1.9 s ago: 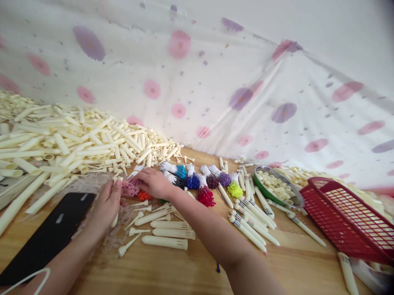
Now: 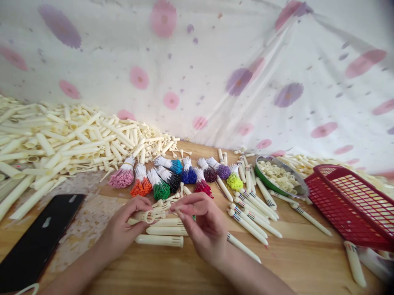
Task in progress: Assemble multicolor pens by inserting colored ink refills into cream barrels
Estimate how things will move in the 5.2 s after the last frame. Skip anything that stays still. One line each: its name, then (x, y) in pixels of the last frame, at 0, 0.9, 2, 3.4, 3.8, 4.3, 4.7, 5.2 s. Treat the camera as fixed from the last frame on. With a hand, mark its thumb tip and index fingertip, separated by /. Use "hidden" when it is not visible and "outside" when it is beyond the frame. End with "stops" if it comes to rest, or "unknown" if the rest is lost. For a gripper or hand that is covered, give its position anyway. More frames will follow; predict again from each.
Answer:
cream slotted pen barrel: (142, 217) (142, 221) (143, 220) (140, 235) (143, 239) (141, 227) (151, 220) (152, 224)
teal tweezers: hidden hidden hidden hidden (203, 237) (203, 237) (199, 225) (187, 225)
pink-tipped ink refill: (171, 211) (155, 223) (155, 222) hidden hidden hidden hidden hidden
left hand: (150, 218)/(148, 214) (149, 222)/(146, 219) (149, 219)/(146, 218) (154, 218)/(164, 220) (158, 227)/(167, 232) (151, 218)/(160, 209) (155, 224)/(157, 214) (154, 227)/(157, 223)
right hand: (180, 214)/(179, 213) (166, 230)/(161, 232) (164, 227)/(158, 228) (161, 210)/(161, 214) (166, 225)/(164, 223) (182, 202)/(190, 210) (201, 232)/(204, 229) (192, 225)/(190, 224)

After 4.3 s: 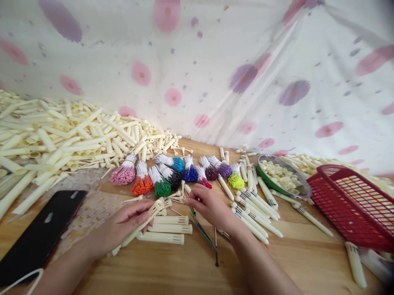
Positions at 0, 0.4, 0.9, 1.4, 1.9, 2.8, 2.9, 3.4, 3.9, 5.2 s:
cream slotted pen barrel: (142, 225) (152, 217) (153, 221) (152, 231) (154, 232) (154, 232) (153, 232) (156, 237) (156, 237) (156, 231)
teal tweezers: (204, 233) (200, 223) (189, 224) (184, 222) (184, 222) (182, 222) (182, 222) (186, 224) (185, 224) (188, 221)
left hand: (152, 215)/(162, 206) (156, 221)/(158, 211) (155, 224)/(158, 220) (156, 234)/(172, 221) (157, 236)/(174, 221) (159, 236)/(173, 222) (158, 235)/(172, 220) (160, 238)/(177, 232) (160, 237)/(176, 229) (157, 233)/(170, 232)
right hand: (184, 200)/(191, 208) (202, 229)/(205, 227) (194, 223)/(192, 223) (192, 222)/(186, 221) (192, 224)/(187, 225) (189, 223)/(190, 229) (189, 222)/(189, 229) (192, 227)/(194, 232) (190, 227)/(193, 232) (193, 222)/(194, 230)

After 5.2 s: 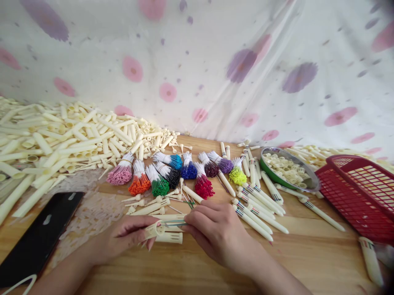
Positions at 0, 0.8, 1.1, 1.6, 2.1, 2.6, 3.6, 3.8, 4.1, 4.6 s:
cream slotted pen barrel: (150, 232) (145, 238) (144, 238) (147, 239) (150, 227) (148, 222) (147, 223) (147, 224) (147, 224) (149, 218)
left hand: (150, 234)/(165, 232) (148, 236)/(166, 242) (149, 235)/(160, 251) (150, 240)/(152, 262) (152, 233)/(163, 220) (155, 225)/(163, 212) (154, 225)/(163, 215) (154, 225)/(163, 216) (155, 225)/(163, 215) (154, 221)/(155, 212)
right hand: (187, 222)/(189, 230) (185, 224)/(182, 229) (186, 225)/(183, 231) (185, 226)/(188, 237) (182, 223)/(188, 231) (185, 219)/(184, 223) (183, 231)/(184, 234) (183, 230)/(186, 234) (183, 229)/(186, 237) (187, 212)/(189, 215)

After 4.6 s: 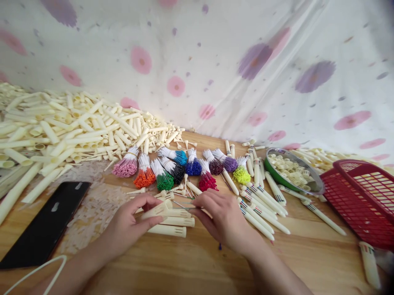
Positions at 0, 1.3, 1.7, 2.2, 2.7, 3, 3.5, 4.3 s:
cream slotted pen barrel: (155, 211) (158, 219) (158, 219) (158, 223) (159, 224) (158, 234) (161, 230) (159, 220)
teal tweezers: (188, 210) (193, 241) stops
left hand: (160, 214)/(160, 205) (161, 217)/(164, 217) (161, 219)/(161, 216) (159, 221)/(164, 220) (157, 222)/(163, 220) (162, 228)/(158, 230) (165, 230)/(161, 228) (166, 222)/(162, 218)
right hand: (194, 207)/(196, 210) (171, 220)/(176, 227) (170, 225)/(172, 220) (175, 227)/(172, 231) (172, 233)/(170, 228) (177, 247)/(168, 243) (172, 250)/(163, 240) (171, 223)/(174, 227)

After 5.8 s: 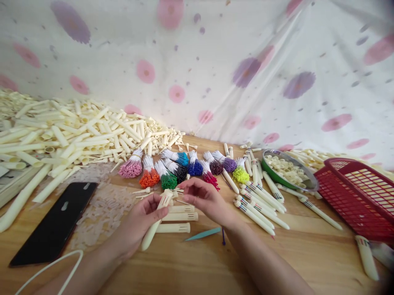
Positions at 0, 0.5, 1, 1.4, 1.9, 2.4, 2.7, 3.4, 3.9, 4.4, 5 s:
cream slotted pen barrel: (156, 220) (155, 214) (128, 189) (136, 193) (151, 196) (157, 201) (158, 201) (157, 203) (158, 205) (159, 210) (159, 217)
orange-tipped ink refill: hidden hidden hidden hidden (190, 190) (189, 199) (185, 197) (175, 198) (174, 198) (162, 211) hidden
left hand: (173, 207)/(167, 205) (166, 197)/(166, 198) (137, 169)/(136, 171) (147, 177)/(146, 179) (154, 196)/(156, 190) (161, 204)/(166, 197) (160, 203)/(164, 196) (160, 203)/(162, 198) (162, 208)/(162, 201) (164, 214)/(159, 210) (166, 224)/(164, 215)
right hand: (181, 198)/(180, 191) (190, 177)/(200, 190) (146, 172)/(152, 172) (152, 183)/(155, 189) (202, 189)/(212, 199) (193, 199)/(201, 206) (181, 192)/(188, 202) (175, 186)/(179, 203) (179, 198)/(176, 198) (172, 212)/(163, 215) (177, 208)/(173, 214)

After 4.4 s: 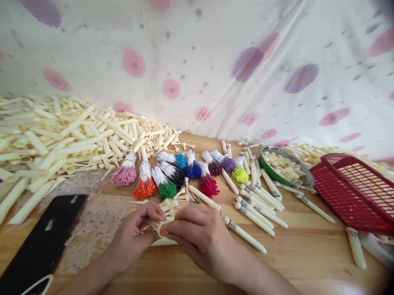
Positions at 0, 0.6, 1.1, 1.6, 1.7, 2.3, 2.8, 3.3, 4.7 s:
cream slotted pen barrel: (158, 225) (157, 232) (154, 210) (154, 214) (153, 213) (151, 215) (152, 215) (152, 216) (165, 225)
teal tweezers: (201, 244) (201, 244) (201, 244) (201, 244) (210, 233) (174, 223) (174, 222) (180, 225) (193, 219)
orange-tipped ink refill: (161, 232) hidden hidden hidden hidden (155, 221) (156, 222) (156, 222) hidden
left hand: (163, 229)/(157, 225) (165, 239)/(163, 229) (158, 213)/(157, 207) (158, 217)/(158, 208) (156, 219)/(157, 209) (154, 217)/(150, 214) (156, 219)/(153, 216) (155, 218)/(150, 215) (163, 229)/(174, 216)
right hand: (172, 233)/(162, 235) (177, 224)/(173, 230) (230, 222)/(234, 218) (208, 240)/(207, 240) (210, 234)/(209, 232) (178, 223)/(179, 229) (181, 222)/(184, 233) (183, 224)/(185, 232) (191, 221)/(194, 226)

